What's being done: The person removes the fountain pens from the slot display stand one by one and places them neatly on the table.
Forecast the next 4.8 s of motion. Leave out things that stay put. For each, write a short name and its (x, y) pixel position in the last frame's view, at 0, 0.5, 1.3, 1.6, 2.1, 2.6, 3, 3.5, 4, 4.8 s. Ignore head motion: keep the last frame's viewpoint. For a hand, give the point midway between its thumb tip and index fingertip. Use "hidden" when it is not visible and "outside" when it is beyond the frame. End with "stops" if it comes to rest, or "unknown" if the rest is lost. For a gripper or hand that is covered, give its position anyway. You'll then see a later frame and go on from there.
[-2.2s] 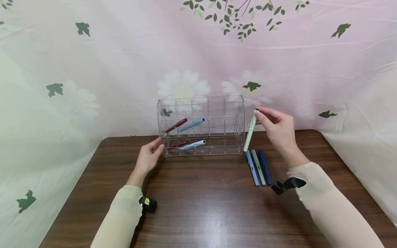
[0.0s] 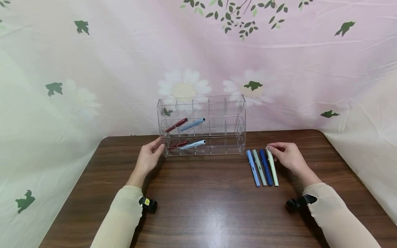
right hand: (273, 147) (271, 150) (273, 148) (275, 146) (270, 142) (264, 139) (256, 138) (242, 140) (228, 142) (211, 142)

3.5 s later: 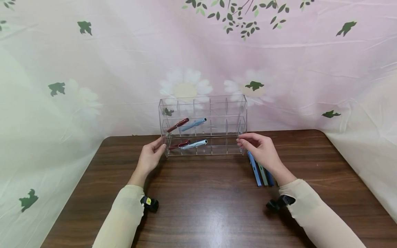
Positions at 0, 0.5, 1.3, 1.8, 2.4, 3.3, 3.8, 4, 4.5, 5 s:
pale sky-blue fountain pen: (194, 145) (194, 145) (194, 145) (194, 144) (195, 144) (203, 138) (210, 135) (215, 136) (225, 138) (234, 143)
right hand: (244, 140) (229, 142) (212, 142) (207, 142) (206, 142) (216, 131) (223, 123) (226, 122) (236, 122) (244, 123)

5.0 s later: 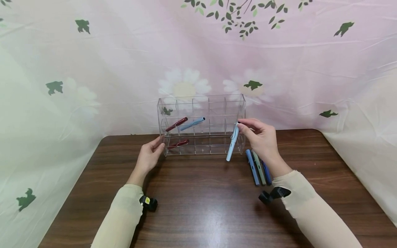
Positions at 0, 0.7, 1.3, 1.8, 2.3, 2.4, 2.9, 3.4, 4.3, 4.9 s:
pale sky-blue fountain pen: (233, 142) (246, 149) (259, 154) (269, 159) (277, 163) stops
right hand: (242, 123) (252, 128) (263, 132) (272, 137) (279, 141) (279, 142) (280, 146) (278, 148) (279, 149) (283, 140)

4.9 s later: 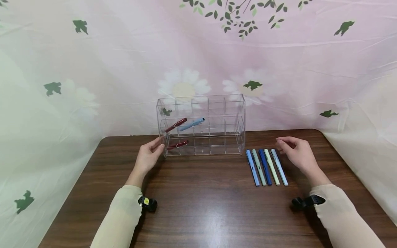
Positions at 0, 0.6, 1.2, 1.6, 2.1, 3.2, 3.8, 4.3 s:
right hand: (283, 141) (272, 137) (262, 134) (252, 131) (241, 126) (217, 118) (204, 120) (204, 119)

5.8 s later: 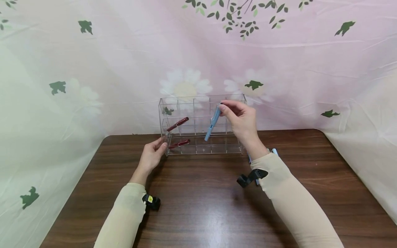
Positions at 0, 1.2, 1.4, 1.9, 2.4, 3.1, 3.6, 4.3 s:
medium blue fountain pen: (213, 123) (244, 136) (250, 139) (261, 145) (271, 151) (279, 161) (289, 166) (289, 166)
right hand: (224, 104) (250, 113) (255, 115) (265, 122) (275, 128) (281, 139) (289, 145) (289, 148)

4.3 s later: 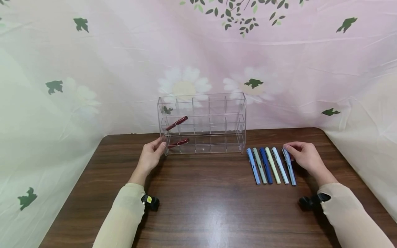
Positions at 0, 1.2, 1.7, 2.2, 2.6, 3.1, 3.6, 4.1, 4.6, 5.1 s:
right hand: (289, 147) (290, 145) (289, 138) (277, 135) (264, 133) (244, 133) (228, 136) (215, 138) (206, 137) (196, 139)

